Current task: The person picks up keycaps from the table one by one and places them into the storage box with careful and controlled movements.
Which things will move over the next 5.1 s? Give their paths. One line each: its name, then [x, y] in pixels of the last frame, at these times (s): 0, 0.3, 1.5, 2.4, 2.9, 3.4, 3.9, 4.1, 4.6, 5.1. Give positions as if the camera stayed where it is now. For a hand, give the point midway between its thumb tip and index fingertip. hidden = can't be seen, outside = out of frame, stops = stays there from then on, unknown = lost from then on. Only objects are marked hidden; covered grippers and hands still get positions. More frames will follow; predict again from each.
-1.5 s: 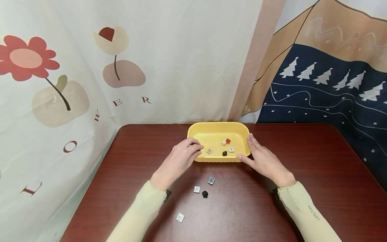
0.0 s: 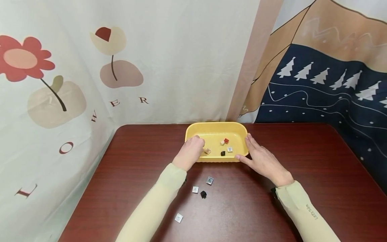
left hand: [196, 150] [197, 150] [197, 142] [189, 170] [190, 191] [190, 218] [181, 226] [178, 225] [174, 222] [173, 218]

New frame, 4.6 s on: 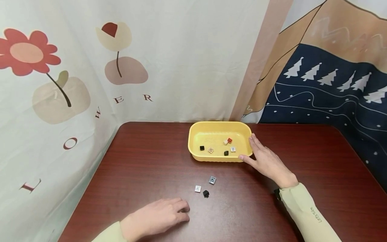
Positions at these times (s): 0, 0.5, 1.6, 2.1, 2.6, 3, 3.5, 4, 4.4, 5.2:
left hand: [177, 220] [175, 216] [192, 177] [204, 159] [210, 150] [215, 147] [219, 146] stops

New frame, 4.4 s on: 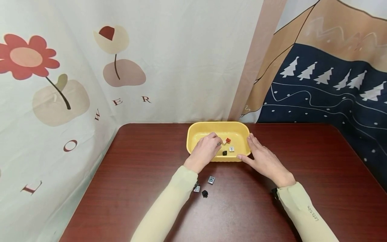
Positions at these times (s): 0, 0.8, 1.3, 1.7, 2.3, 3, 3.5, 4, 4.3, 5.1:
left hand: [217, 146] [217, 145] [217, 145] [218, 141] [213, 143] [203, 152] [196, 159] [192, 167] [194, 177] [196, 193]

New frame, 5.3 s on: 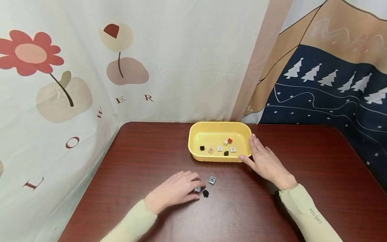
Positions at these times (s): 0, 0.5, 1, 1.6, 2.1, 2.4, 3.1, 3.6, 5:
left hand: [196, 193] [196, 193] [194, 193] [193, 191] [193, 190] [193, 187] [197, 168] [204, 155] [208, 140]

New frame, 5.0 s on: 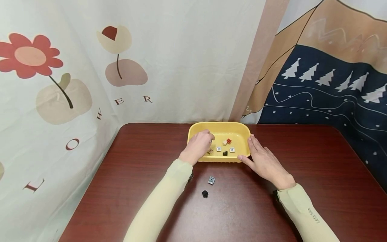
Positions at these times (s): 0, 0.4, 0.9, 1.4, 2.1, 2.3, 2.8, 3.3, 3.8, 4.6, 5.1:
left hand: [206, 140] [207, 141] [205, 143] [209, 140] [214, 144] [216, 149] [215, 162] [214, 177] [212, 189] [206, 197] [201, 199]

